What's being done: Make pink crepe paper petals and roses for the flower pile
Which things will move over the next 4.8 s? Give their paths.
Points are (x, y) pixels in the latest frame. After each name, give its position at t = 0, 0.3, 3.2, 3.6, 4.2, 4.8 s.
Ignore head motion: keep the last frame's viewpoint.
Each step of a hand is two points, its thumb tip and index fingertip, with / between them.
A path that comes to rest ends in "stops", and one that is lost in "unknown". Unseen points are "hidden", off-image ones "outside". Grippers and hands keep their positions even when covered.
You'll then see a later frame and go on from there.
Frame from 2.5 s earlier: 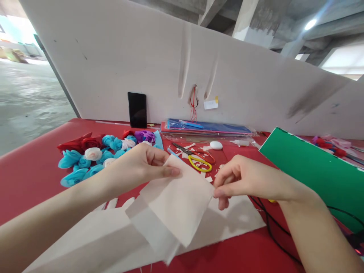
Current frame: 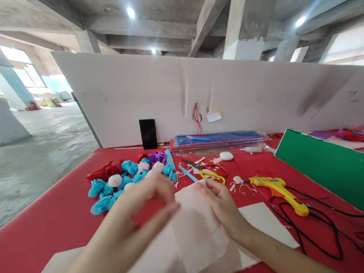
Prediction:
folded pale pink crepe paper piece: (196, 224) (194, 222) hidden hidden (177, 213) (178, 233)

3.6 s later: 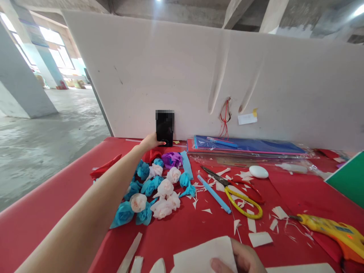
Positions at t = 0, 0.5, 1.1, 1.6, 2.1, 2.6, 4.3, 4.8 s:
folded pale pink crepe paper piece: hidden (204, 270) outside outside hidden outside hidden hidden
left hand: (165, 139)/(163, 135) (157, 132)/(154, 128) outside/(189, 272) unknown

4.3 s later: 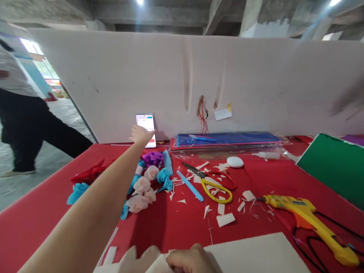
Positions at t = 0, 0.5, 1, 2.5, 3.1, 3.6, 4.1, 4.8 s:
left hand: (151, 129)/(145, 127) (161, 128)/(157, 125) (151, 121)/(147, 118) outside outside outside outside outside

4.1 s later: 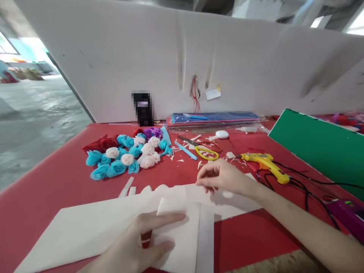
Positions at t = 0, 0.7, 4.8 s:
folded pale pink crepe paper piece: (183, 235) (183, 235) (181, 118)
left hand: (169, 239)/(180, 216) (170, 240)/(178, 219) (186, 129)/(175, 103)
right hand: (194, 179)/(198, 184) (202, 147)/(202, 143) unknown

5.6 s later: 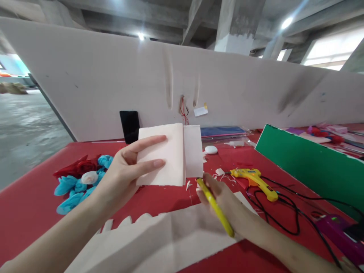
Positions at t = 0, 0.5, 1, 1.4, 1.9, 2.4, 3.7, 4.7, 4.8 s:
folded pale pink crepe paper piece: (169, 154) (179, 154) (197, 178) (193, 201) (194, 215) (196, 220) (188, 226) (188, 235) (188, 235)
scissors with yellow and red handles: (209, 197) (198, 212) (224, 242) stops
left hand: (167, 160)/(164, 138) (174, 163)/(173, 140) (159, 157)/(173, 138) unknown
right hand: (198, 182)/(196, 193) (186, 224)/(179, 192) (209, 186)/(219, 204) (210, 188)/(208, 207) (217, 189)/(213, 198) (219, 194)/(214, 182) (197, 199)/(201, 215) (191, 215)/(200, 216) (191, 216)/(200, 217)

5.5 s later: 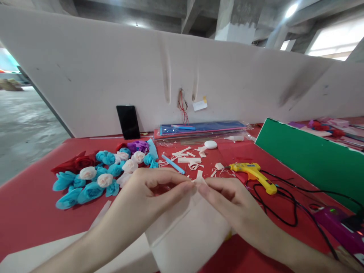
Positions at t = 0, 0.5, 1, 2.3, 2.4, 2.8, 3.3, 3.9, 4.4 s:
folded pale pink crepe paper piece: (188, 229) (185, 230) (185, 229) (181, 234) (181, 236) (185, 226) (197, 187) (199, 197) (191, 221)
left hand: (192, 180)/(194, 196) (195, 178)/(193, 197) (192, 182)/(193, 200) (193, 176)/(194, 201) (197, 181)/(195, 201) (185, 170)/(195, 176) (188, 171)/(183, 196) (179, 159)/(182, 183) (187, 180)/(187, 192)
right hand: (194, 186)/(204, 211) (192, 199)/(209, 217) (199, 192)/(208, 217) (192, 197)/(212, 220) (192, 198)/(213, 221) (195, 192)/(211, 215) (214, 165)/(220, 188) (206, 170)/(206, 186) (191, 186)/(196, 201)

